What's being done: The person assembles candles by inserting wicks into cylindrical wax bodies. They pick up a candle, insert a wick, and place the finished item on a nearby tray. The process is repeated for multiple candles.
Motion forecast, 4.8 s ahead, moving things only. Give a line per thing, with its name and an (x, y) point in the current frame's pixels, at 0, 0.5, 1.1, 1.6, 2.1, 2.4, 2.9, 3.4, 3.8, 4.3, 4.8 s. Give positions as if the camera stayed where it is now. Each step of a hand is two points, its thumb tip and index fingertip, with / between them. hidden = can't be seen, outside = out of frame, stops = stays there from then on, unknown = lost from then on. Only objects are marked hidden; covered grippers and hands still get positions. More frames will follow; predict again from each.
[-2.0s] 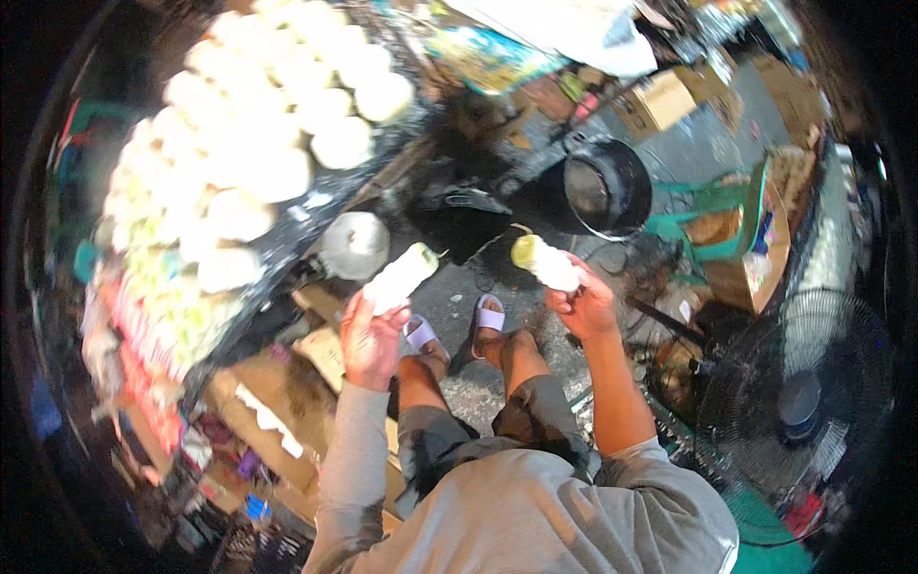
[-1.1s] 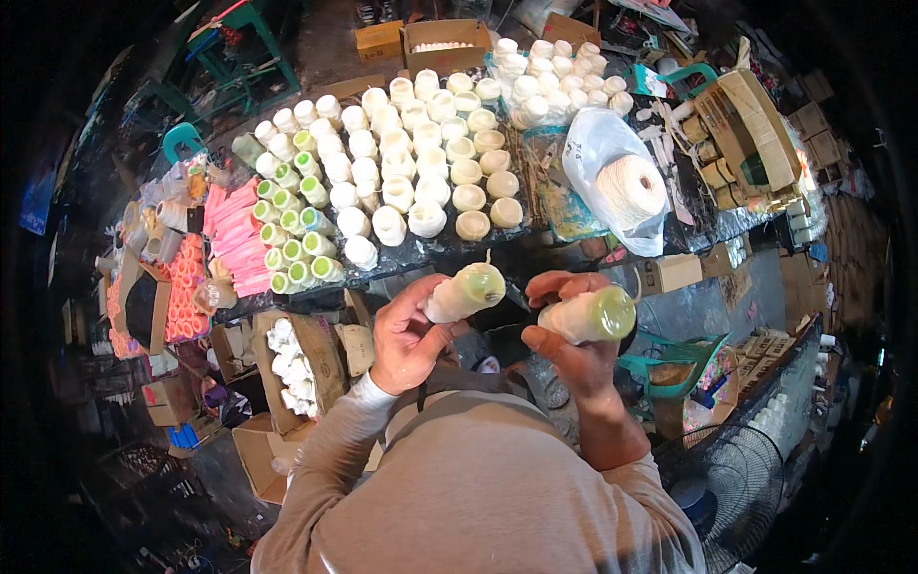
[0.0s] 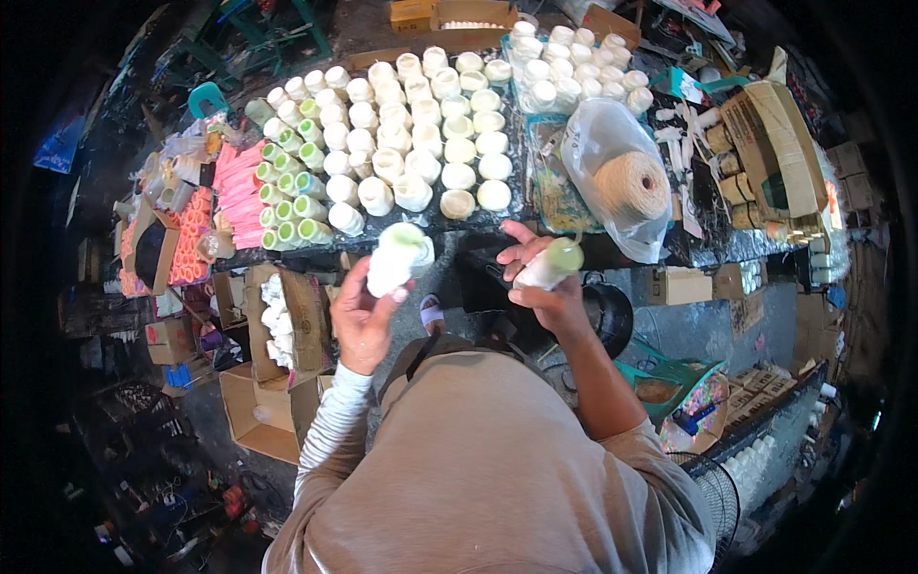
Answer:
white candle mold with green wax: (397, 258) (369, 299) (395, 269) (425, 239) (499, 210) (641, 138) (791, 137) (719, 168) (705, 226) (698, 255) (699, 249)
white candle mold with green wax: (549, 265) (497, 256) (511, 289) (513, 270) (664, 263) (717, 220) (822, 194) (723, 250) (705, 268) (708, 265) (705, 258)
left hand: (399, 293)/(382, 257) (372, 329)/(365, 306) (393, 300)/(393, 277) (421, 265)/(431, 250) (478, 245)/(488, 223) (625, 178)/(621, 159) (770, 170)/(773, 147) (704, 187)/(702, 178) (694, 244)/(698, 229) (685, 259)/(693, 251) (681, 251)/(696, 240)
right hand: (515, 300)/(522, 259) (510, 265)/(505, 251) (503, 306)/(506, 294) (491, 281)/(501, 260) (654, 259)/(664, 251) (718, 215)/(722, 204) (809, 207)/(806, 172) (716, 244)/(717, 244) (699, 263)/(711, 263) (707, 265)/(717, 261) (701, 260)/(713, 254)

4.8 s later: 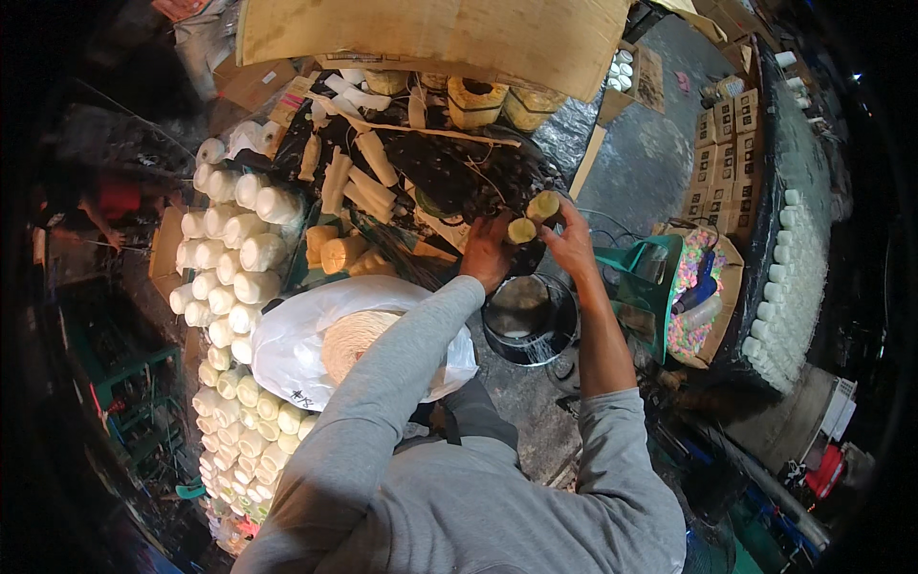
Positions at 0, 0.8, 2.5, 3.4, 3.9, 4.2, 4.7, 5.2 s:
spool of wick string in a plastic bag: (356, 344) (356, 344) (430, 462) (350, 140) (330, 116) (312, 135) (284, 171) (284, 171)
small metal pitcher: hidden hidden hidden (281, 322) (281, 322) (281, 322) (293, 306) (288, 325)
left hand: (508, 246)/(508, 211) (473, 374)/(479, 362) (379, 492)/(285, 464) (326, 214)/(365, 174) (419, 232)/(402, 218) (388, 386)/(374, 372) (377, 386)/(358, 380) (357, 380)/(350, 375)
right hand: (539, 227)/(545, 195) (482, 379)/(483, 355) (506, 412)/(481, 342) (377, 217)/(407, 128) (334, 138)/(358, 71) (342, 151)/(353, 81) (320, 313)/(330, 303) (326, 320)/(340, 310)

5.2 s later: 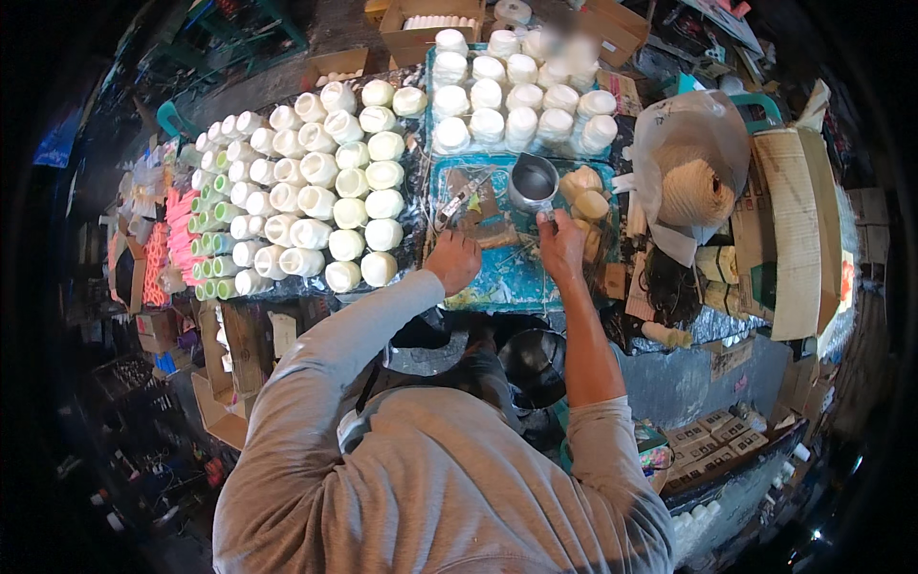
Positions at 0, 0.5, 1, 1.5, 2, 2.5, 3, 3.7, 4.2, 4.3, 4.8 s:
small metal pitcher: (534, 184) (426, 158) (412, 158) stops
bundle of thin wooden sticks: (489, 237) (453, 270) (447, 267) (438, 274) (430, 281) stops
loose length of wick string: hidden hidden hidden hidden (155, 394) hidden hidden (187, 475) hidden hidden hidden
left hand: (469, 258)/(466, 250) (436, 299)/(436, 282) (443, 287)/(445, 273) (467, 272)/(472, 229) (167, 390)/(160, 377) (172, 403)/(168, 397) (233, 373)/(235, 368) (175, 492)/(184, 493) (159, 397)/(150, 411) (205, 364)/(193, 366) (230, 358)/(221, 357)
right hand: (539, 215)/(548, 223) (437, 185)/(453, 190) (436, 192)/(453, 171) (543, 264)/(536, 258) (244, 255)/(238, 240) (189, 375)/(193, 371) (180, 337)/(180, 330) (216, 440)/(219, 441) (255, 372)/(262, 375) (267, 356)/(273, 360) (288, 373)/(282, 358)

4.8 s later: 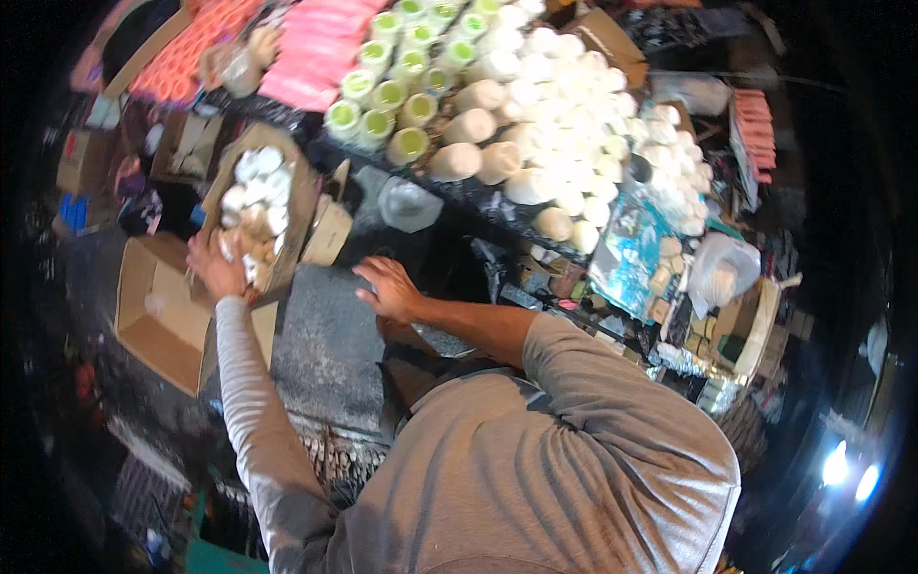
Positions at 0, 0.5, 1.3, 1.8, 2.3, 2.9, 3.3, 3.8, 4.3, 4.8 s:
bundle of thin wooden sticks: (607, 266) (607, 266) (642, 274) (637, 279) stops
cream rubber candle mold: (676, 264) (676, 264) (676, 264) (669, 260) (668, 273) (697, 284) (706, 288) (645, 318) (687, 326) (635, 320)
left hand: (232, 238)/(211, 231) (219, 237)/(194, 237) (589, 253)/(595, 228) (597, 259)/(601, 235) (656, 289)/(658, 257) (677, 290)/(691, 262) (685, 296)/(702, 264) (624, 322)/(635, 299) (658, 316)/(666, 302) (601, 319)/(610, 290)
right hand: (360, 293)/(357, 269) (574, 285)/(580, 279) (639, 282)/(638, 285) (654, 260)/(670, 254) (662, 268)/(654, 257) (681, 276)/(678, 264) (691, 278)/(689, 268) (642, 333)/(663, 314) (661, 332)/(681, 316) (615, 333)/(627, 321)

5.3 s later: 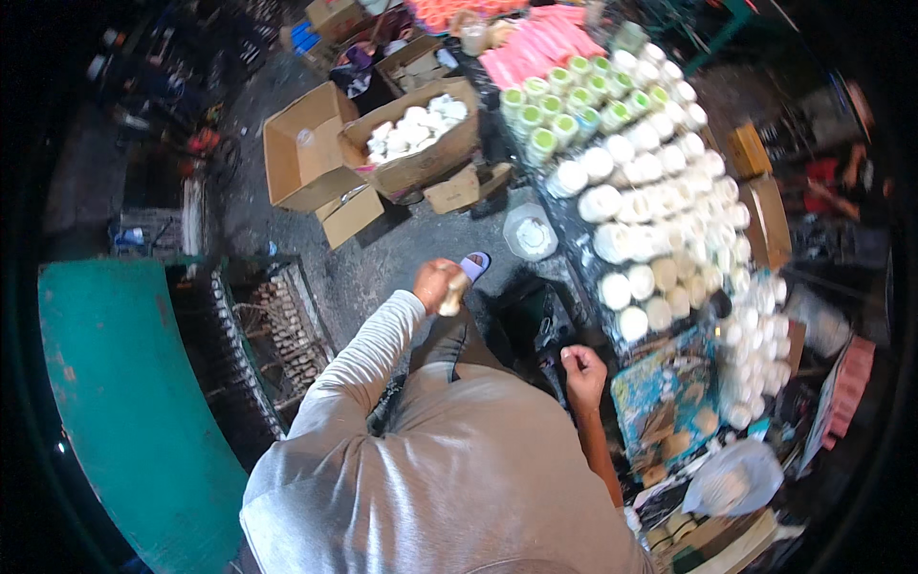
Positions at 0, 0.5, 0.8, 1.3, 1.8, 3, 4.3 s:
cream rubber candle mold: (453, 294) (422, 199) (407, 222) (413, 252) hidden (361, 268) (396, 249)
left hand: (458, 268)/(460, 270) (421, 172)/(429, 177) (389, 187)/(414, 190) (397, 200)/(432, 209) (493, 327)/(489, 311) (375, 276)/(379, 273) (394, 259)/(395, 248)
right hand: (564, 352)/(566, 353) (503, 289)/(510, 284) (464, 246)/(475, 211) (521, 300)/(513, 281) (530, 131)/(509, 117) (649, 252)/(646, 232) (533, 306)/(531, 311)

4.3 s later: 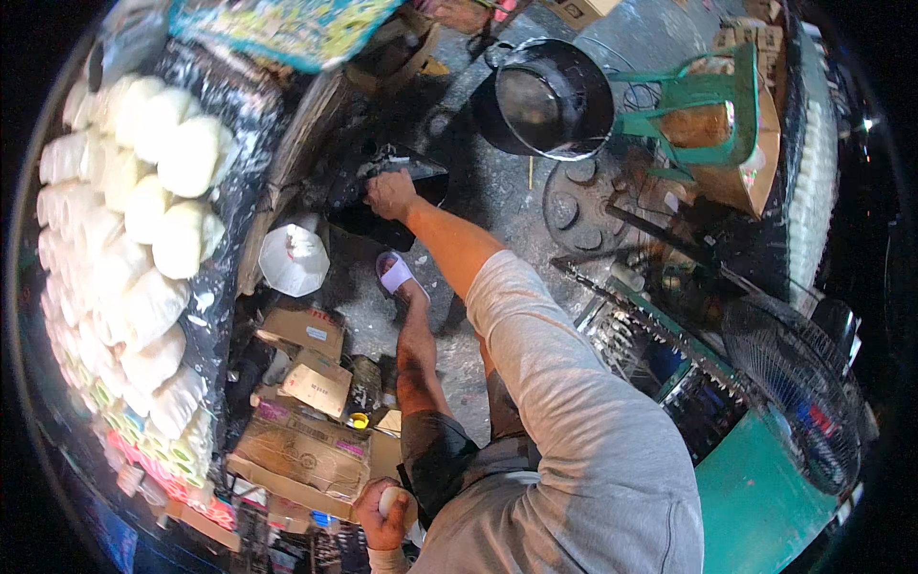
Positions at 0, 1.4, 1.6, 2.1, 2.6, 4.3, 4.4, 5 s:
cream rubber candle mold: (393, 504) (426, 484) (460, 502) outside hidden hidden hidden (124, 244)
black square container: (390, 204) (556, 328) (601, 384) hidden hidden hidden hidden hidden
left hand: (406, 496)/(396, 488) (441, 479)/(428, 461) (481, 499)/(469, 483) outside unknown
right hand: (367, 203)/(377, 197) (545, 363)/(549, 354) (502, 366)/(487, 344) unknown

